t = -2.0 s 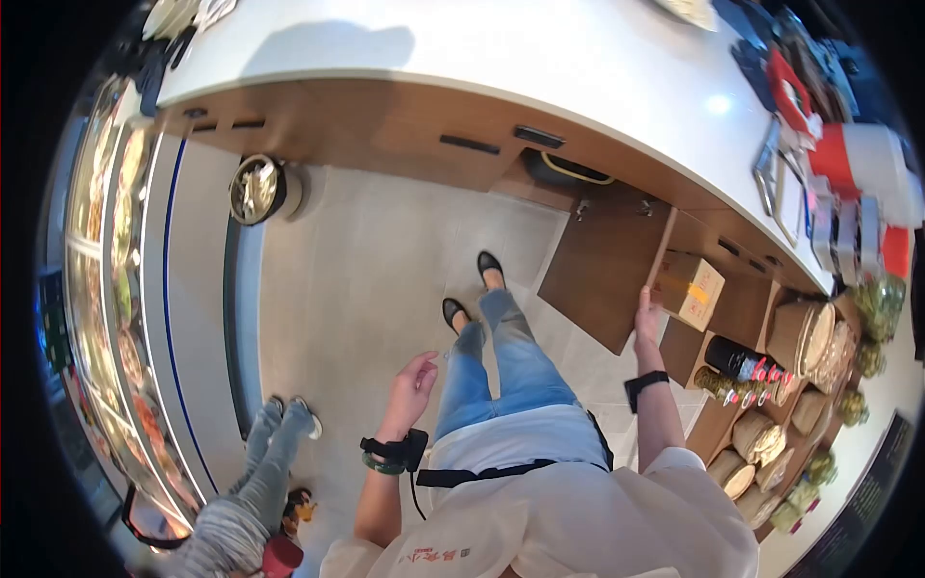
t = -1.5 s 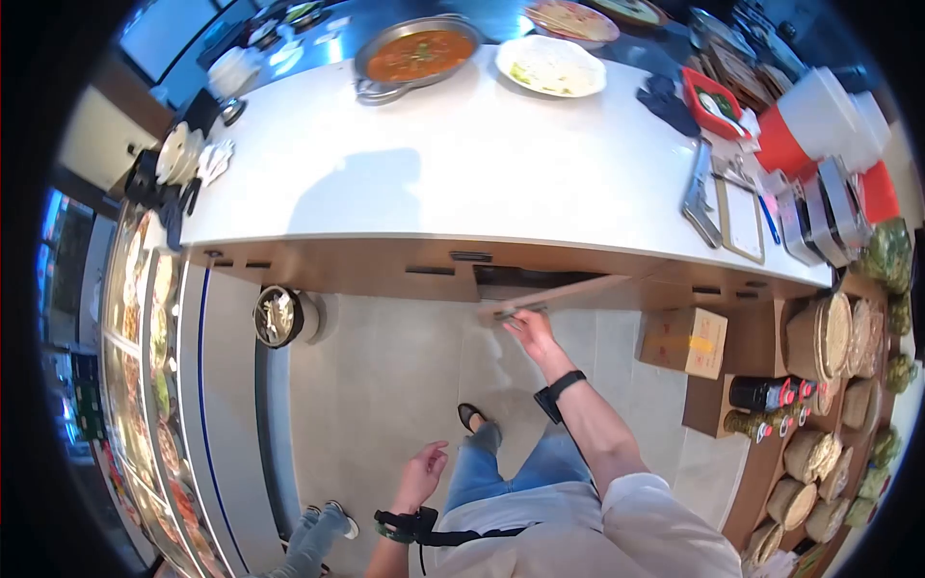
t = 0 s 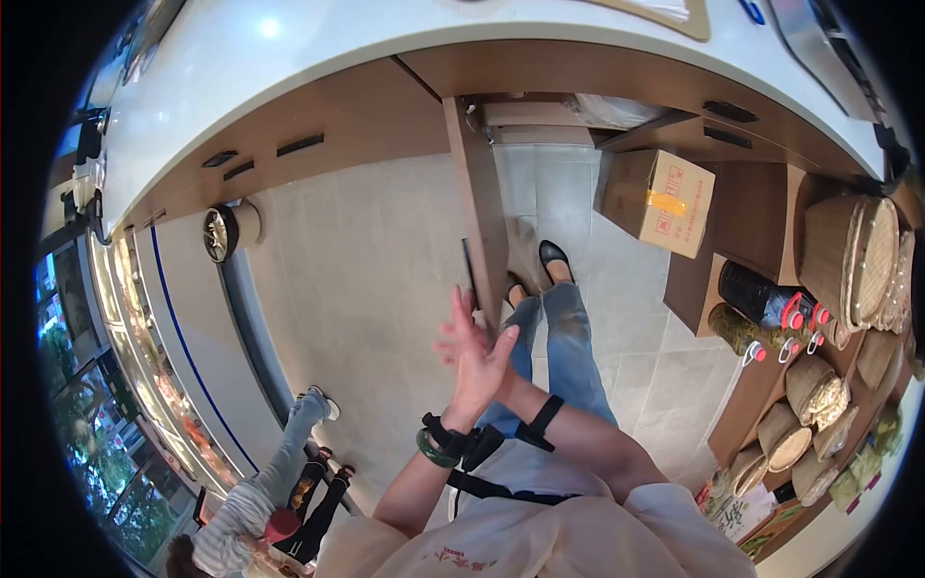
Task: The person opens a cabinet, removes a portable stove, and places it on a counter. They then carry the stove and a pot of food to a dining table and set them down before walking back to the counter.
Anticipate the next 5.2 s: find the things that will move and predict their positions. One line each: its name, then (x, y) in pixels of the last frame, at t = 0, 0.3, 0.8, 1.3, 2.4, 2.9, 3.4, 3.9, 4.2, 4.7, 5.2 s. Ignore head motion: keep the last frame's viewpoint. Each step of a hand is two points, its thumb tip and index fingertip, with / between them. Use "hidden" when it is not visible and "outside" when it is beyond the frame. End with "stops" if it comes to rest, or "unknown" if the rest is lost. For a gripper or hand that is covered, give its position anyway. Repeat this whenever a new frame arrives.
portable gas stove: hidden hidden hidden hidden hidden (552, 128) (542, 151) (597, 227) (726, 292) (870, 212) (268, 42)
brown wooden cabinet door: (480, 202) (457, 199) (441, 186) (434, 182) (449, 190) (445, 198) (446, 191) (461, 205) (515, 195) (541, 144) hidden
left hand: (510, 333)/(457, 293) (441, 319)/(424, 291) (429, 306)/(410, 295) (421, 306)/(401, 296) (424, 309)/(404, 299) (420, 301)/(405, 291) (426, 318)/(404, 308) (473, 327)/(450, 300) (568, 314)/(562, 270) (652, 205)/(644, 172) (139, 209)/(156, 180)
right hand: (458, 358)/(447, 312) (539, 260)/(532, 258) (566, 112)/(560, 110) (562, 112)/(559, 113) unknown

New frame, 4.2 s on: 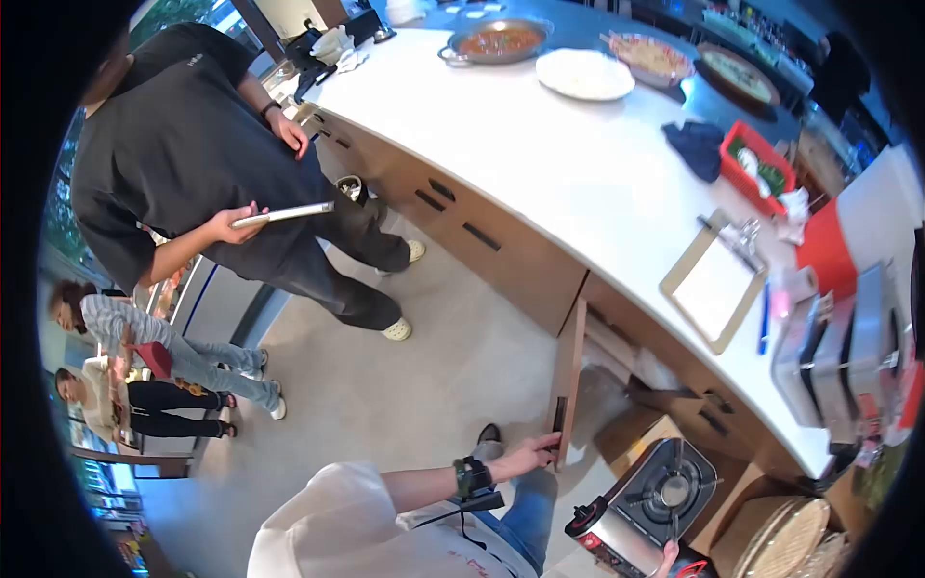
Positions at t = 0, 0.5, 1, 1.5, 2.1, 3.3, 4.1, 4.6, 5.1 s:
portable gas stove: (650, 506) (740, 436) (573, 219) (466, 123) (454, 99) (463, 107) (437, 99) (363, 73) (359, 64)
brown wooden cabinet door: (569, 379) (601, 362) hidden hidden hidden hidden hidden hidden hidden
left hand: (549, 460)/(563, 436) (638, 436)/(647, 417) (427, 176)/(447, 177) (397, 143)/(403, 147) (394, 123)/(399, 121) (397, 137)/(401, 124) (396, 100)/(408, 111) (328, 81)/(335, 82) (328, 69)/(335, 71)
right hand: (673, 549)/(670, 542) (758, 515)/(755, 492) (599, 232)/(598, 242) (509, 127)/(501, 140) (468, 107)/(489, 102) (453, 123)/(500, 110) (439, 130)/(483, 111) (432, 56)/(436, 64) (454, 56)/(455, 56)

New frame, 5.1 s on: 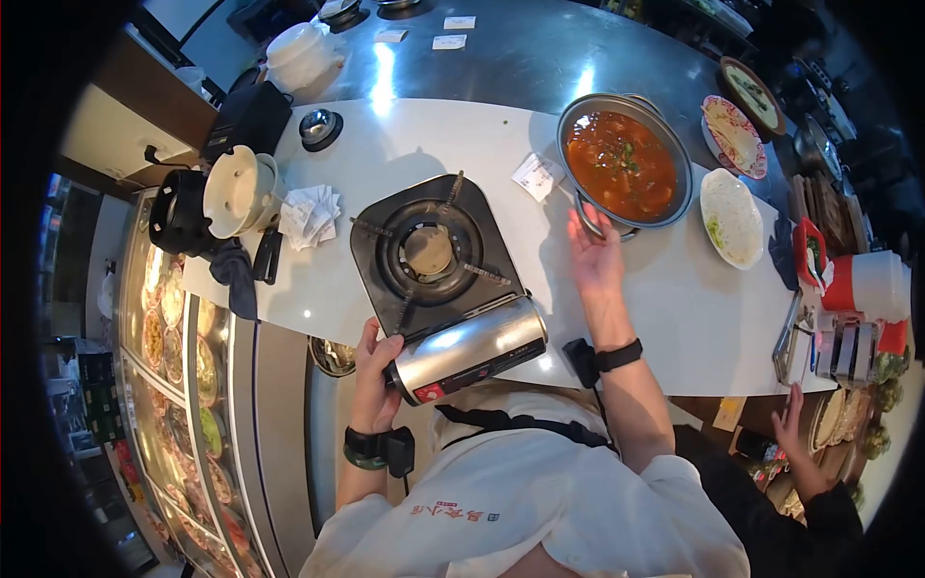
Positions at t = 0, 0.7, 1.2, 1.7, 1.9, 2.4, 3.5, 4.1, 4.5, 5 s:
portable gas stove: (442, 285) (465, 282) (473, 283) (478, 279) (480, 277) (476, 277) (487, 291) stops
metal pot of red soup: (623, 162) (627, 170) (627, 176) (629, 198) (632, 205) (631, 208) (640, 224) (643, 222) (659, 209) (613, 227)
left hand: (398, 337)/(392, 317) (419, 313)/(416, 300) (425, 306)/(426, 293) (427, 296)/(430, 283) (429, 290)/(434, 277) (432, 296)/(436, 282) (522, 137)/(522, 128) (599, 137)/(596, 139) (597, 115)/(595, 123) (473, 140)/(498, 142)
right hand: (607, 221)/(598, 212) (626, 241)/(617, 225) (635, 256)/(631, 233) (644, 283)/(640, 264) (646, 290)/(642, 274) (663, 286)/(652, 276) (712, 276)/(695, 283) (723, 272)/(709, 280) (739, 265)/(723, 268) (730, 263)/(714, 271)

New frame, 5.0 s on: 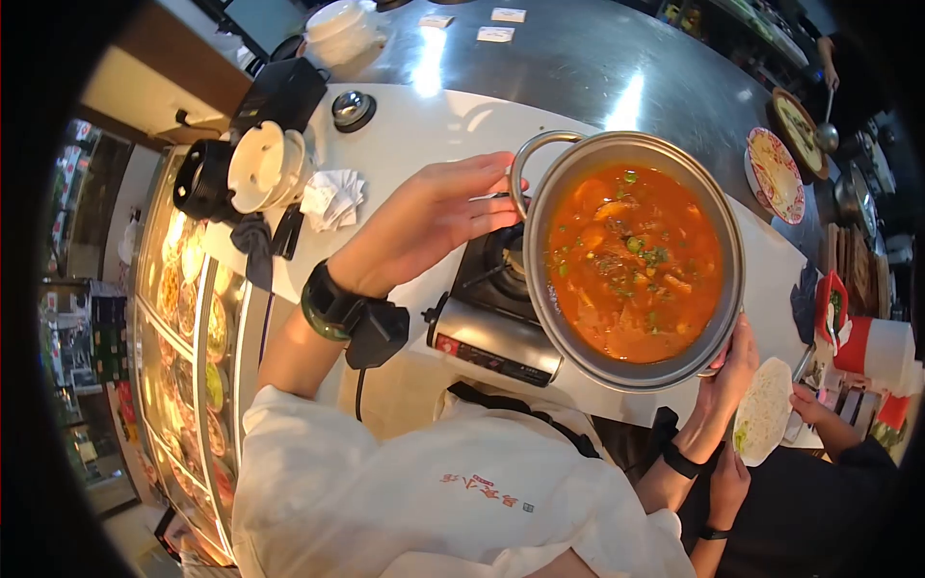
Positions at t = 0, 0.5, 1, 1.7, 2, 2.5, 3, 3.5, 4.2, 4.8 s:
portable gas stove: (494, 306) (494, 306) (494, 306) (453, 341) (452, 346) (448, 351) (450, 356) (462, 368) (478, 445) (407, 467)
metal pot of red soup: (633, 260) (519, 280) (529, 262) (528, 263) (528, 264) (528, 265) (521, 269) (533, 292) (540, 425) (494, 539)
left hand: (491, 165)/(522, 164) (346, 250)/(387, 229) (359, 239)/(383, 217) (450, 297)/(465, 289) (448, 297)/(459, 282) (449, 296)/(462, 284) (454, 303)/(466, 290) (457, 317)/(473, 303) (459, 414)/(477, 391) (446, 496)/(462, 488)
right hand: (746, 319)/(727, 324) (666, 294)/(647, 306) (660, 282)/(640, 291) (660, 290)/(642, 303) unknown

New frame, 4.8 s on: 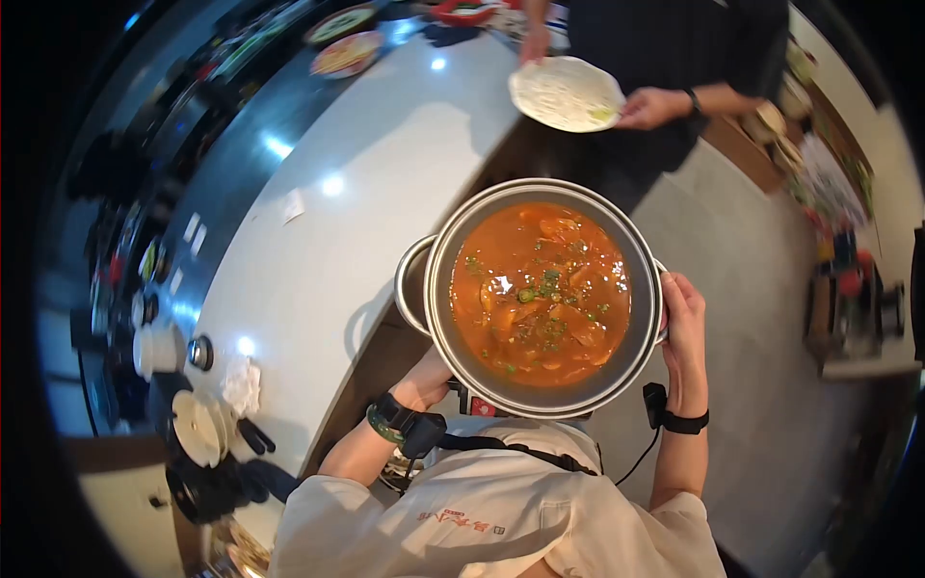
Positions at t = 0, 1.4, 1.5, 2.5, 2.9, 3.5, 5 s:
portable gas stove: (491, 407) (800, 426) (797, 427) (828, 430) (843, 469) (863, 487) hidden
metal pot of red soup: (542, 296) (816, 416) (814, 420) (840, 443) (853, 477) (864, 492) hidden
left hand: (477, 342)/(485, 331) (810, 399)/(805, 400) (806, 402)/(802, 403) (838, 415)/(830, 415) (852, 455)/(845, 455) (869, 475)/(864, 474) unknown
right hand: (668, 274)/(654, 289) (834, 464)/(830, 459) (829, 470)/(826, 464) (837, 495)/(834, 492) (848, 518)/(846, 515) unknown

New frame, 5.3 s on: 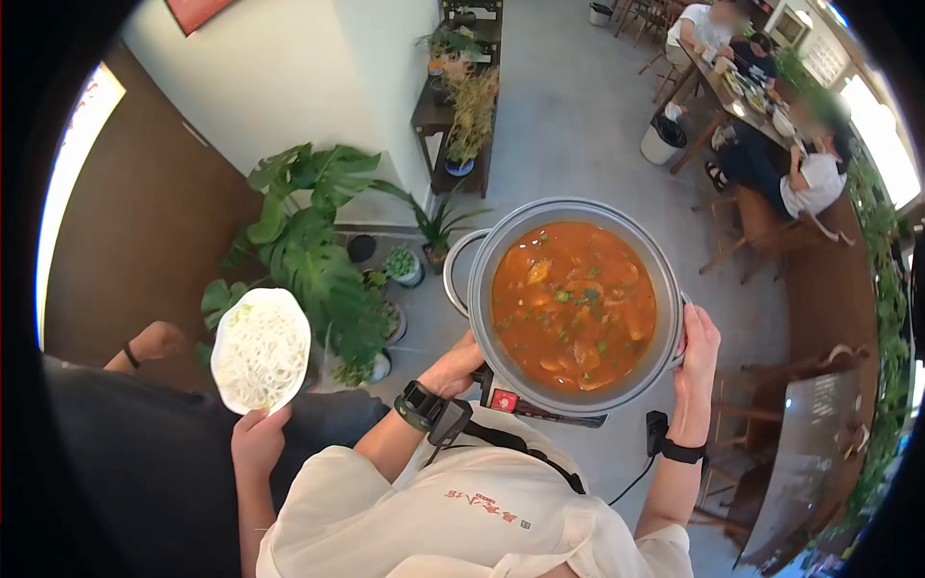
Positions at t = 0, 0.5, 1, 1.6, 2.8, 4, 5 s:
portable gas stove: (532, 409) (595, 157) (598, 65) (581, 16) outside outside outside
metal pot of red soup: (574, 305) (611, 99) (599, 36) (586, 1) outside outside outside
left hand: (512, 337)/(512, 324) (575, 119)/(571, 127) (578, 46)/(577, 54) (572, 8)/(572, 11) outside outside outside
right hand: (692, 306)/(681, 322) (678, 93)/(674, 99) (641, 29)/(639, 33) outside outside outside outside

